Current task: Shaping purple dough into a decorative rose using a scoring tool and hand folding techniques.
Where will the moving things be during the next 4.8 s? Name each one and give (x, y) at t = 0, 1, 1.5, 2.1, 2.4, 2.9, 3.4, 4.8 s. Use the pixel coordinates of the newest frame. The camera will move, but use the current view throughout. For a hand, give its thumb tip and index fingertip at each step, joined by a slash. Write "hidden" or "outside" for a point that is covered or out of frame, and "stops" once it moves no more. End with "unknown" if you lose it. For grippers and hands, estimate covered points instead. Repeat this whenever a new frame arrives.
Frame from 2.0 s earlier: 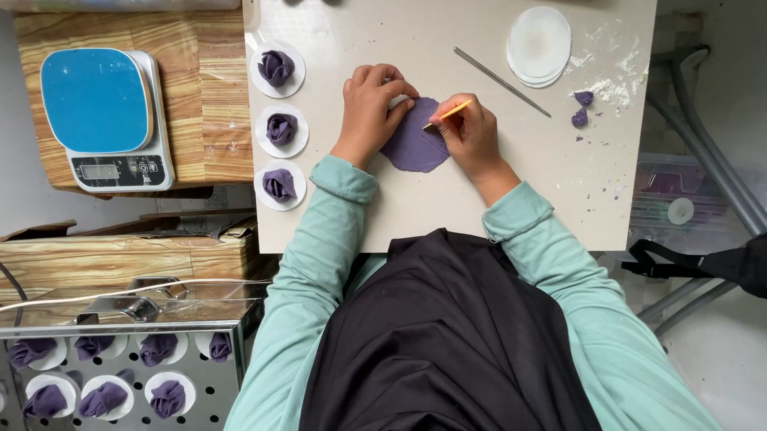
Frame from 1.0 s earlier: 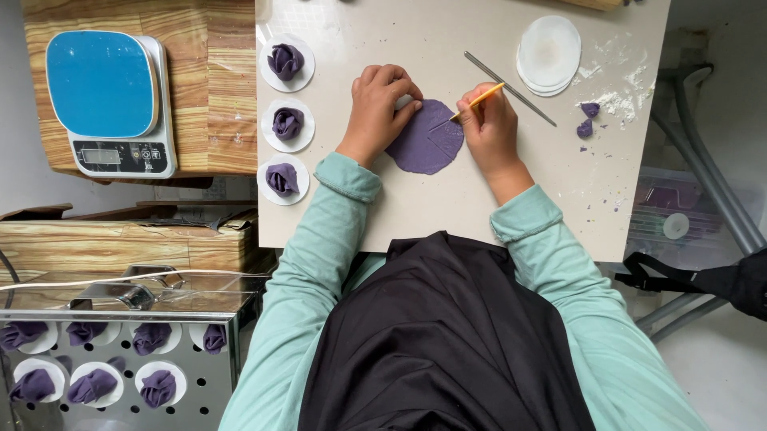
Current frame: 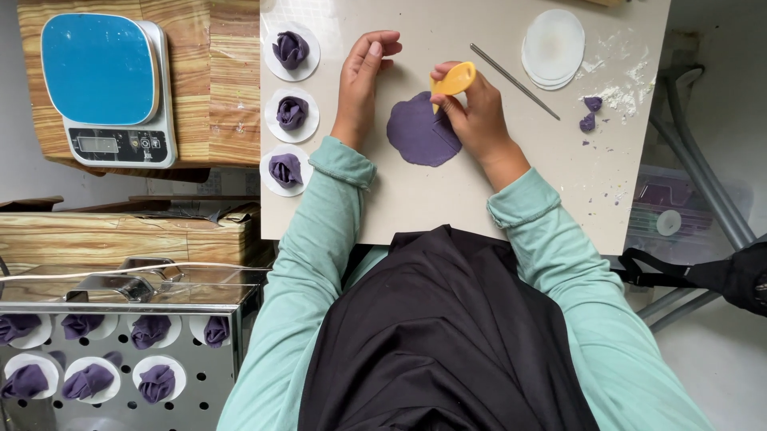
yellow plastic scraper: (449, 85) (439, 97) (436, 58) (419, 106) (421, 108) (404, 109) (372, 101) (439, 148)
left hand: (378, 46)/(396, 39) (382, 41)/(400, 37) (381, 39)/(401, 35) (325, 27)/(374, 19) (324, 26)/(375, 19) (314, 30)/(374, 20) (301, 31)/(358, 17) (307, 32)/(363, 17)
right hand: (432, 93)/(442, 71) (429, 98)/(427, 90) (431, 66)/(430, 52) (421, 111)/(405, 115) (421, 115)/(401, 115) (412, 111)/(392, 116) (386, 110)/(368, 111) (423, 150)/(432, 141)

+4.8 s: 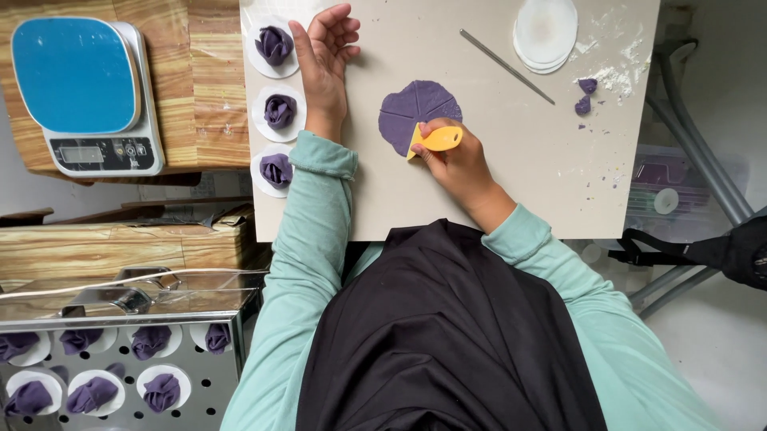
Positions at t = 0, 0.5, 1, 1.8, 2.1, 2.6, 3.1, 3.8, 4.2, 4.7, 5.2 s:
yellow plastic scraper: (433, 140) (423, 169) (467, 126) (511, 103) stops
flat purple dough disc: (418, 117) (418, 117) (418, 117) (414, 131) (416, 131) (423, 134) (436, 131) stops
small purple dough lump: (582, 105) (582, 105) (582, 105) (582, 105) (582, 105) (582, 105) (582, 105) (585, 106) (585, 108) (587, 118) (602, 117)
left hand: (290, 29)/(347, 10) (357, 46)/(382, 39) (415, 104)/(411, 85) (374, 92)/(379, 76) (396, 107)/(392, 96) (409, 110)/(404, 99) (413, 116)/(415, 97) (413, 119)/(415, 105) stops
right hand: (417, 144)/(426, 135) (406, 171)/(417, 165) (467, 147)/(479, 118) (407, 99)/(408, 91) (406, 98)/(412, 97) (407, 103)/(413, 101) (426, 102)/(429, 88) (584, 115)/(596, 110) (586, 109)/(591, 107) (589, 126)/(590, 117) (600, 123)/(614, 119)

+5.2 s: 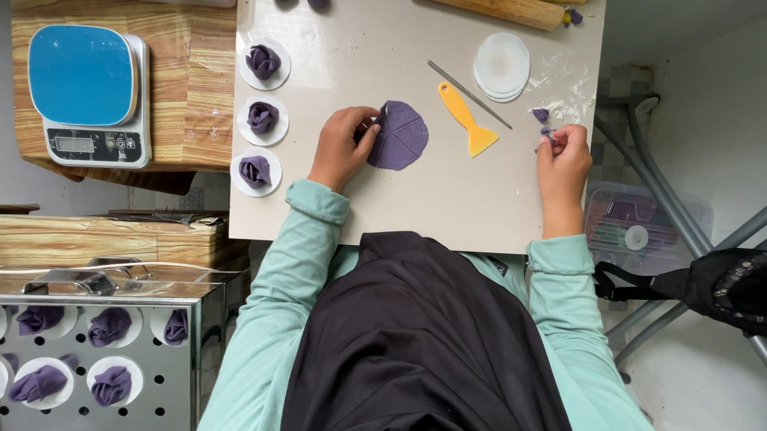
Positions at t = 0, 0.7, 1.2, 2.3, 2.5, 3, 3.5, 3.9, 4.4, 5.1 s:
small purple dough lump: (551, 139) (452, 138) (406, 125) (393, 127) (393, 127) (392, 130) (391, 132) (391, 132) (391, 132) hidden
left hand: (377, 124)/(377, 113) (376, 124)/(378, 112) (375, 121)/(375, 110) (375, 122)/(377, 110) (375, 121)/(376, 111) (374, 122)/(375, 110) (368, 125)/(377, 114) (370, 126)/(374, 112) (368, 126)/(374, 113) (381, 140)/(373, 116)
right hand: (547, 142)/(558, 137) (434, 136)/(437, 132) (403, 126)/(404, 112) (386, 126)/(390, 122) (386, 127)/(392, 128) (386, 132)/(391, 134) (393, 105)/(378, 88) (388, 111)/(381, 114) (388, 117)/(378, 114) (383, 119)/(382, 117)

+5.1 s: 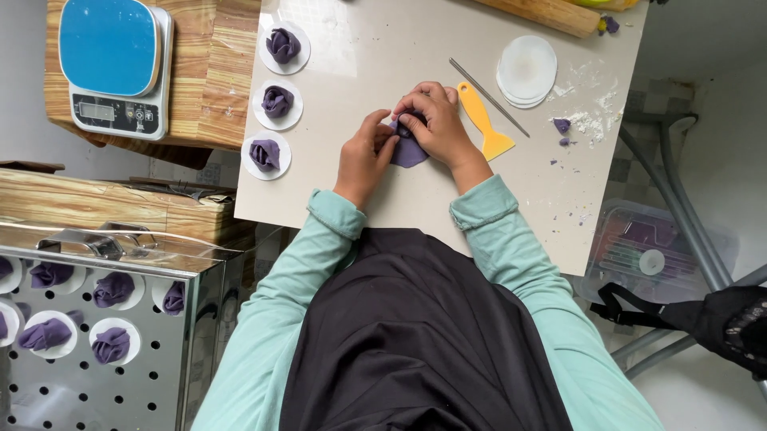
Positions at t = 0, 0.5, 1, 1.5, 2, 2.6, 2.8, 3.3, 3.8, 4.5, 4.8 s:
left hand: (393, 137)/(387, 112) (399, 138)/(391, 112) (397, 136)/(394, 120) (396, 137)/(394, 124) (397, 138)/(394, 124) (393, 138)/(391, 128) (395, 140)/(392, 128) (391, 137)/(389, 131) (392, 135)/(388, 131) (391, 139)/(383, 129) (403, 171)/(395, 156)
right hand: (397, 117)/(397, 114) (397, 117)/(398, 114) (405, 117)/(409, 116) (413, 132)/(411, 129) (408, 143)/(409, 131) (416, 145)/(414, 135) (416, 146)/(413, 134) (404, 165)/(413, 156) (399, 168)/(410, 163) (397, 170)/(408, 161) (400, 163)/(408, 160)

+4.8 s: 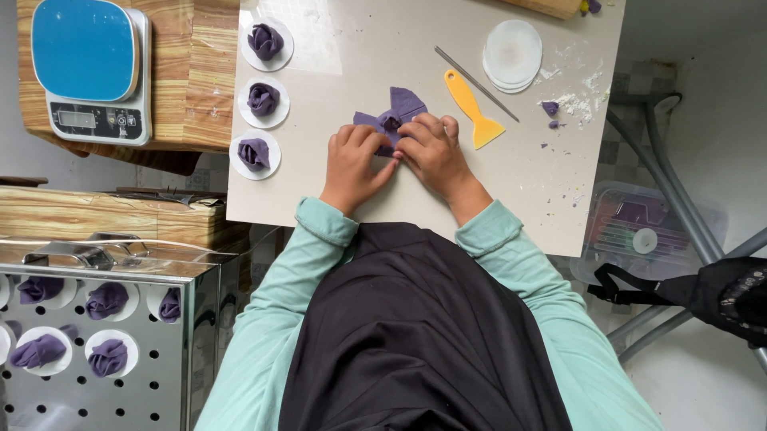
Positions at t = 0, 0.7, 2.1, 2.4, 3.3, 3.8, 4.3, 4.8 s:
left hand: (395, 161)/(386, 146) (391, 152)/(387, 152) (384, 147)/(379, 145) (383, 148)/(378, 144) (381, 147)/(379, 140) (378, 139)/(378, 137) (374, 135)/(373, 131) (369, 122)/(370, 121)
right hand: (391, 153)/(399, 149) (392, 150)/(402, 148) (397, 151)/(405, 136) (399, 146)/(405, 137) (403, 139)/(406, 137) (406, 132)/(403, 129) (399, 130)/(401, 129) (400, 125)/(396, 124)

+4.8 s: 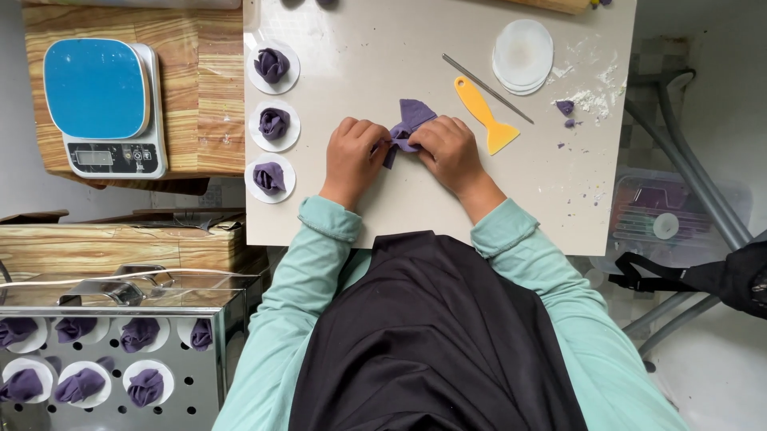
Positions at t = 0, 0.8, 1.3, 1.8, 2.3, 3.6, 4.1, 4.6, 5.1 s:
left hand: (382, 140)/(384, 139) (376, 139)/(374, 135) (379, 138)/(377, 141) (380, 144)/(379, 139) (379, 144)/(384, 136) (386, 147)/(382, 134) (384, 147)/(379, 126) (381, 145)/(380, 125) (390, 99)/(388, 77)
right hand: (414, 141)/(411, 141) (411, 137)/(409, 137) (415, 134)/(410, 134) (424, 133)/(411, 138) (428, 129)/(413, 120) (407, 142)/(405, 134) (406, 142)/(406, 135) (414, 139)/(417, 120) (425, 152)/(433, 126)

